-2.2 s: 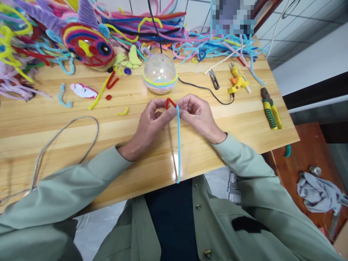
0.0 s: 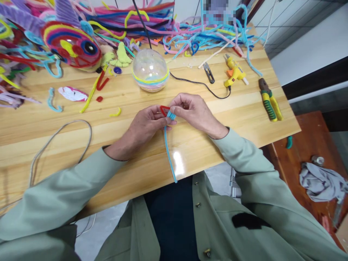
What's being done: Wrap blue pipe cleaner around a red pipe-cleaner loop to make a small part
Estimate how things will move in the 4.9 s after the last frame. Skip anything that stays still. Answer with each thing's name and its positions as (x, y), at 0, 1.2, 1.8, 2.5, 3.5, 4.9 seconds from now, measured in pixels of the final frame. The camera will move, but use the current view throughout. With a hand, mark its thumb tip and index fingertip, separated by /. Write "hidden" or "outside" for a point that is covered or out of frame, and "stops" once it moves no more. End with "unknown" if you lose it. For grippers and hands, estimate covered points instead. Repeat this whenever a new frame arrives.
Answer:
red pipe-cleaner loop wrapped with blue pipe cleaner: (170, 115) (171, 116) (174, 115) stops
left hand: (181, 119)/(173, 117) (178, 115)/(172, 118) (180, 120)/(173, 124) (178, 124)/(174, 126) (176, 117)/(170, 121) (177, 116)/(167, 123)
right hand: (166, 109)/(170, 111) (166, 108)/(172, 112) (169, 107)/(174, 110) (172, 106)/(178, 109) (171, 102)/(179, 106) (168, 105)/(177, 108)

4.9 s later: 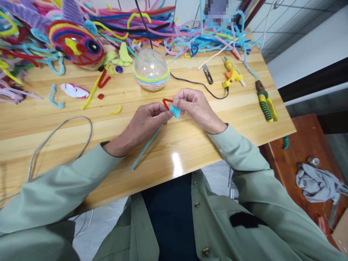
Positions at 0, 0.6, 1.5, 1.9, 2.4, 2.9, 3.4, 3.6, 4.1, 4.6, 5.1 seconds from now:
red pipe-cleaner loop wrapped with blue pipe cleaner: (174, 110) (174, 111) (174, 114) (175, 113) (176, 114) (177, 113) (178, 114) (179, 115) (197, 90) (227, 107) (248, 106)
left hand: (176, 113)/(167, 121) (182, 114)/(169, 120) (175, 117)/(168, 122) (173, 117)/(169, 121) (174, 116)/(170, 121) (176, 113)/(170, 122) (180, 114)/(173, 122) (184, 114)/(174, 123) (183, 117)/(180, 112) (219, 121)/(220, 107) unknown
right hand: (168, 103)/(176, 106) (170, 104)/(176, 106) (166, 106)/(176, 113) (166, 104)/(176, 111) (166, 108)/(177, 113) (169, 107)/(175, 112) (170, 108)/(174, 112) (170, 108)/(174, 112) (193, 71)/(197, 92) (245, 91)/(226, 102) unknown

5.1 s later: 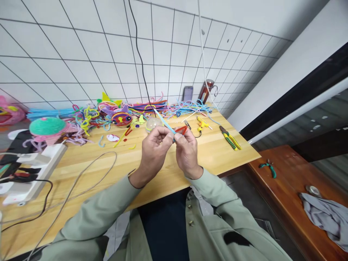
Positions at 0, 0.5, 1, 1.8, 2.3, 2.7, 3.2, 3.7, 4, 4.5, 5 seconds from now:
red pipe-cleaner loop wrapped with blue pipe cleaner: (176, 134) (173, 121) (176, 126) (175, 126) (172, 125) (169, 123) stops
left hand: (175, 133)/(171, 136) (183, 124)/(172, 123) (183, 121)/(173, 124) (181, 127)/(172, 125) (178, 124)/(170, 124) (174, 122)/(169, 122) (173, 121)/(170, 119) (172, 121)/(168, 120) stops
right hand: (174, 132)/(175, 135) (175, 120)/(176, 124) (184, 128)/(182, 120) (174, 117)/(172, 122) (172, 121)/(171, 125) (168, 123)/(171, 126) (171, 123)/(169, 124) (170, 127)/(171, 123) (169, 124)/(172, 125) (167, 123)/(172, 126) (167, 121)/(173, 128)

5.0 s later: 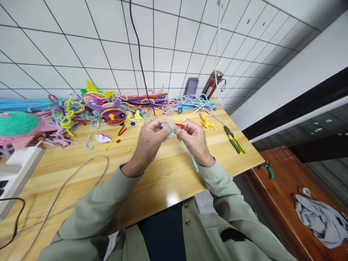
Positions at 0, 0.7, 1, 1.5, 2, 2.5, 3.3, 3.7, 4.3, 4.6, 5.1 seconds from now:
red pipe-cleaner loop wrapped with blue pipe cleaner: (171, 128) (170, 130) (169, 126) (169, 123) (165, 121) (167, 122) (169, 123) (170, 126) (172, 127) stops
left hand: (177, 126)/(171, 127) (175, 125)/(171, 130) (178, 122)/(169, 130) (177, 126)/(170, 132) (174, 123)/(168, 128) (178, 125)/(168, 132) (174, 126)/(169, 134) (174, 132)/(170, 136) (180, 135)/(177, 134) (178, 134)/(176, 135) (177, 135)/(177, 137)
right hand: (171, 127)/(177, 134) (169, 130)/(176, 134) (171, 127)/(176, 133) (172, 125)/(178, 132) (177, 129)/(174, 127) (176, 133)/(169, 134) (171, 128)/(175, 129) (170, 127)/(175, 125) (172, 122)/(179, 123) stops

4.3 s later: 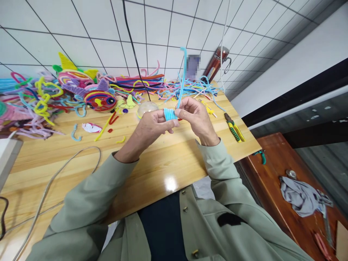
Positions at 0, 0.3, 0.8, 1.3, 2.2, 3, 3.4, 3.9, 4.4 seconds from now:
left hand: (181, 124)/(176, 122) (177, 123)/(176, 124) (177, 124)/(177, 126) (177, 122)/(176, 124) (179, 125)/(174, 126) (181, 124)/(174, 126) (183, 123)/(171, 112) (183, 120)/(169, 123) (183, 118)/(171, 122)
right hand: (171, 109)/(179, 110) (172, 107)/(180, 110) (171, 108)/(179, 112) (171, 106)/(180, 111) (172, 105)/(180, 109) (171, 110)/(175, 107) (172, 110)/(175, 103) (177, 110)/(169, 109) (179, 109)/(176, 109)

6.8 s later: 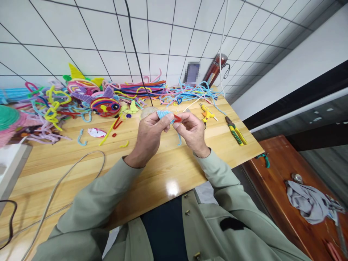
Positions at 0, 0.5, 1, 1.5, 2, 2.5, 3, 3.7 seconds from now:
red pipe-cleaner loop wrapped with blue pipe cleaner: (167, 116) (168, 116) (169, 119) (170, 142) (168, 145) (166, 141) stops
left hand: (179, 113)/(169, 123) (181, 116)/(173, 120) (180, 118)/(173, 125) (163, 132)/(167, 145) (169, 139)/(169, 146) (169, 146)/(166, 137) (169, 146)/(162, 137) (168, 148)/(165, 140)
right hand: (172, 123)/(172, 120) (174, 120)/(177, 114) (173, 124)/(175, 116) (174, 144)/(171, 138) (169, 143)/(168, 140) (168, 140)/(168, 136) stops

